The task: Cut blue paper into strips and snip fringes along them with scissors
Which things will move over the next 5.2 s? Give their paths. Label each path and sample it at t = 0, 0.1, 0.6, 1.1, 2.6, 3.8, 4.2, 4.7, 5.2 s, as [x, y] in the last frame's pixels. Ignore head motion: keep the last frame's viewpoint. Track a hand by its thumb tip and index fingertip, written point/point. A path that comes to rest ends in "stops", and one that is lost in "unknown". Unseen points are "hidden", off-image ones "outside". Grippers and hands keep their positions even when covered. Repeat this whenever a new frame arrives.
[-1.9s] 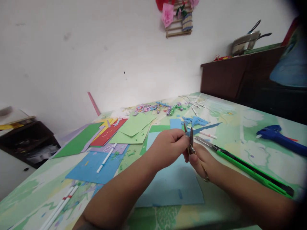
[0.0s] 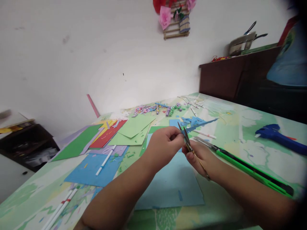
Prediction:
gold-handled scissors: [189, 146] [188, 146] [188, 146] [190, 146] [190, 148] [201, 115] [193, 115] [190, 108] [182, 108]
narrow fringed blue paper strip: [200, 125] [198, 124] [194, 126] [201, 128] [197, 125] [181, 128] [168, 122] [165, 118] [169, 111]
left hand: [180, 138]/[180, 145] [180, 137]/[181, 146] [181, 140]/[180, 147] [184, 141]/[183, 148] [181, 139]/[180, 145] [158, 126]/[159, 129] [162, 119]/[163, 120] [149, 114]/[153, 113] [138, 111]/[155, 113]
right hand: [183, 154]/[187, 156] [184, 153]/[186, 156] [183, 154]/[187, 156] [182, 156]/[187, 156] [180, 158]/[183, 154] [183, 129]/[186, 128] [173, 126]/[181, 124] [169, 119]/[177, 118] [171, 118]/[177, 118]

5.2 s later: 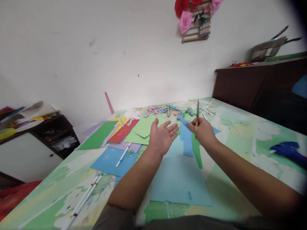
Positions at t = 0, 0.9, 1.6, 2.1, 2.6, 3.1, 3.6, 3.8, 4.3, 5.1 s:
gold-handled scissors: [197, 121] [203, 121] [217, 117] [209, 120] [213, 127] [213, 131] [183, 141] [183, 144] [184, 143] [186, 142]
wide blue paper strip: [187, 139] [187, 139] [187, 140] [179, 134] [188, 120] [186, 124] [164, 112] [172, 115] [174, 116] [171, 117]
left hand: [157, 120]/[171, 122] [166, 124]/[169, 126] [186, 132]/[183, 131] [181, 129]/[183, 128] [192, 140]/[196, 130] [186, 130]/[185, 134] [165, 120]/[163, 125] [171, 124]/[169, 129] [173, 125]/[172, 131] [170, 125]/[168, 131]
right hand: [186, 129]/[192, 130] [202, 126]/[205, 127] [213, 114]/[208, 124] [197, 123]/[201, 124] [201, 122]/[202, 123] [203, 124]/[197, 126] [176, 141]/[180, 148] [176, 142]/[178, 149] [178, 143]/[179, 151] [180, 142]/[181, 153]

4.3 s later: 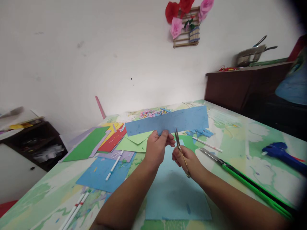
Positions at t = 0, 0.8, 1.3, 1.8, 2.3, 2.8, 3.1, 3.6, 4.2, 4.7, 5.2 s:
gold-handled scissors: [180, 149] [181, 147] [181, 148] [180, 149] [197, 139] [197, 133] [191, 139] [176, 150] stops
wide blue paper strip: [168, 122] [164, 123] [163, 123] [165, 124] [152, 124] [177, 135] [164, 118] [160, 115] [169, 120] [173, 120] [173, 119]
left hand: [168, 130]/[167, 136] [164, 131]/[162, 136] [164, 131]/[161, 136] [163, 130]/[161, 136] [157, 132]/[156, 139] [164, 135]/[165, 132] [165, 133]/[166, 138] [162, 130]/[162, 138] [169, 136]/[167, 145] [173, 139]/[169, 147] [172, 139]/[169, 148]
right hand: [173, 149]/[174, 157] [175, 148]/[176, 159] [174, 149]/[176, 157] [172, 152]/[176, 158] [187, 140]/[183, 142] [184, 140]/[187, 141] [182, 142]/[188, 143] [170, 152]/[174, 162] [173, 149]/[172, 162] [172, 152]/[172, 163] [171, 154]/[171, 162]

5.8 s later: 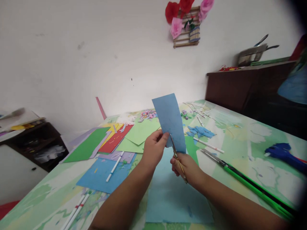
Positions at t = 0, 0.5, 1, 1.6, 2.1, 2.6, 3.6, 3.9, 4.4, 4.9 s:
gold-handled scissors: [176, 155] [175, 154] [177, 154] [179, 154] [189, 141] [185, 144] [183, 150] [183, 150] [184, 150] [185, 153]
wide blue paper strip: [170, 121] [170, 121] [177, 125] [179, 126] [184, 133] [173, 133] stops
small blue paper piece: hidden hidden hidden hidden [165, 140] [172, 138] [177, 145] [177, 144] [176, 145] [178, 147]
left hand: [168, 133]/[169, 136] [168, 134]/[168, 139] [174, 139]/[173, 148] [175, 141]/[174, 150] [170, 139]/[166, 138] [174, 138]/[176, 145] [176, 148]/[178, 157] [177, 148]/[178, 157] [177, 147]/[178, 157] [176, 150]/[179, 160]

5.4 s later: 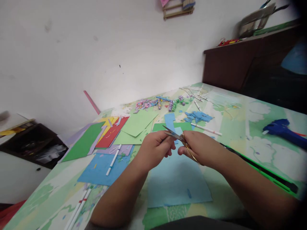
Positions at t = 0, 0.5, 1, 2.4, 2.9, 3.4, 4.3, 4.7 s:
gold-handled scissors: [182, 139] [183, 141] [184, 129] [182, 142] [182, 141] stops
left hand: [172, 137]/[173, 149] [173, 134]/[175, 141] [172, 130]/[175, 133] [173, 136]/[174, 144] [173, 138]/[175, 145] [172, 136]/[173, 145] [173, 136]/[174, 143] [173, 137]/[176, 148]
right hand: [175, 150]/[183, 146] [180, 148]/[181, 149] [193, 120]/[179, 145] [185, 150]/[182, 152] [180, 151]/[187, 150] [182, 151]/[184, 151] [179, 152]/[187, 148] [180, 155]/[187, 149]

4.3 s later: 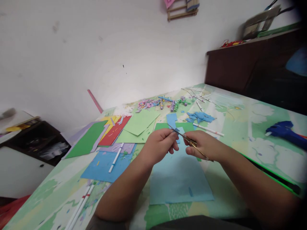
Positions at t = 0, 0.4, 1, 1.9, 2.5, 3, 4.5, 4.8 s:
gold-handled scissors: [187, 139] [187, 141] [188, 138] [187, 138] [187, 139] [182, 142] [175, 148] [176, 147]
small blue paper piece: [177, 130] [178, 132] [179, 133] [181, 135] [182, 136] [177, 132] [170, 139] [172, 135]
left hand: [176, 134]/[177, 142] [177, 135]/[179, 146] [178, 136]/[179, 144] [178, 139]/[179, 149] [177, 140]/[178, 150] [174, 138]/[174, 146] [169, 142]/[168, 148] [170, 139]/[170, 145]
right hand: [182, 150]/[189, 147] [182, 153]/[189, 148] [183, 155]/[194, 146] [184, 156]/[187, 145] [183, 158]/[187, 146] [175, 151]/[183, 150] [175, 157]/[176, 159] [173, 154]/[175, 157]

